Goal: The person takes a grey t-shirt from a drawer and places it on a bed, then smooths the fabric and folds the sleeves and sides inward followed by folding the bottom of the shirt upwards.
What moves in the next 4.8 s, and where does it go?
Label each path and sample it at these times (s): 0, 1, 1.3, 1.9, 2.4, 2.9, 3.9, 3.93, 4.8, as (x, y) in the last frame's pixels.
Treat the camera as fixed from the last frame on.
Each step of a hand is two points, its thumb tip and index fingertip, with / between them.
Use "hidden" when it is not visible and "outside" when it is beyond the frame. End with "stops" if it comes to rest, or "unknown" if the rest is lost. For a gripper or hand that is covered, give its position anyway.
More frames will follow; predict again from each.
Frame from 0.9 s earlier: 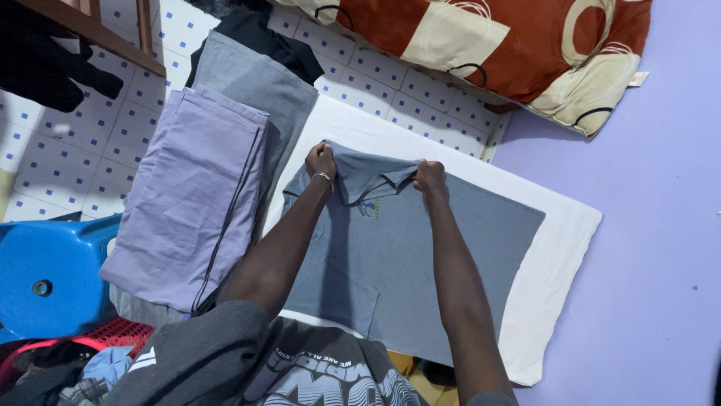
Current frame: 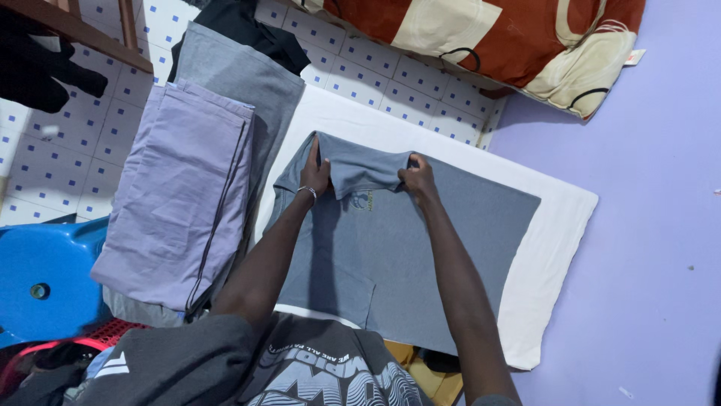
grey t-shirt: (400, 239) (399, 239) (399, 239) (396, 248) (403, 253) (389, 251) stops
left hand: (328, 159)/(314, 133) (348, 206)/(350, 190) (343, 202)/(346, 192) (355, 192)/(362, 173) (344, 178)/(341, 146) (369, 206)/(375, 175) (367, 216)/(387, 192) (369, 217)/(387, 192) (338, 177)/(340, 148)
right hand: (401, 175)/(408, 159) (394, 174)/(411, 152) (401, 168)/(402, 167) (402, 183)/(418, 164) (373, 194)/(399, 175) (385, 192)/(397, 192) (404, 172)/(409, 174) (405, 173)/(409, 175) (354, 196)/(371, 175)

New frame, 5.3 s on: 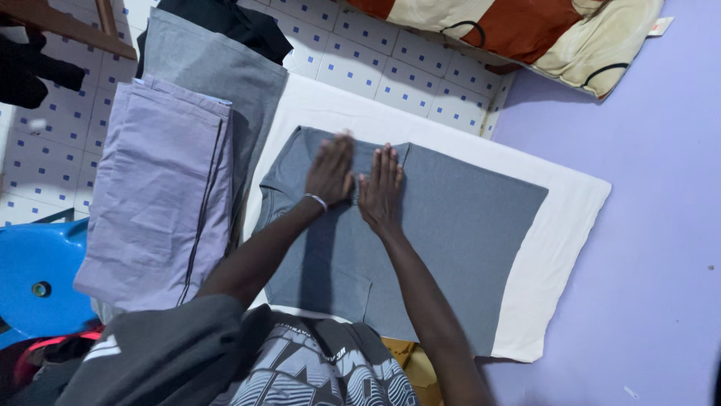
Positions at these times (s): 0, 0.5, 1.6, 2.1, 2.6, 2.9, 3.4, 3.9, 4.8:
grey t-shirt: (399, 236) (382, 231) (382, 240) (384, 232) (384, 237) (388, 236) (384, 236) (384, 231) (366, 213)
left hand: (350, 171)/(347, 138) (349, 202)/(365, 179) (316, 159)/(296, 128) (341, 212)/(346, 181) (339, 194)/(334, 163) (331, 160)/(320, 126) (332, 165)/(320, 131) (306, 279)/(312, 253) (269, 263)/(260, 235)
right hand: (364, 175)/(383, 150) (365, 177)/(382, 151) (363, 172)/(387, 150) (362, 180)/(388, 156) (354, 174)/(377, 151) (356, 169)/(382, 146) (368, 180)/(392, 159) (306, 283)/(315, 257) (327, 269)/(344, 246)

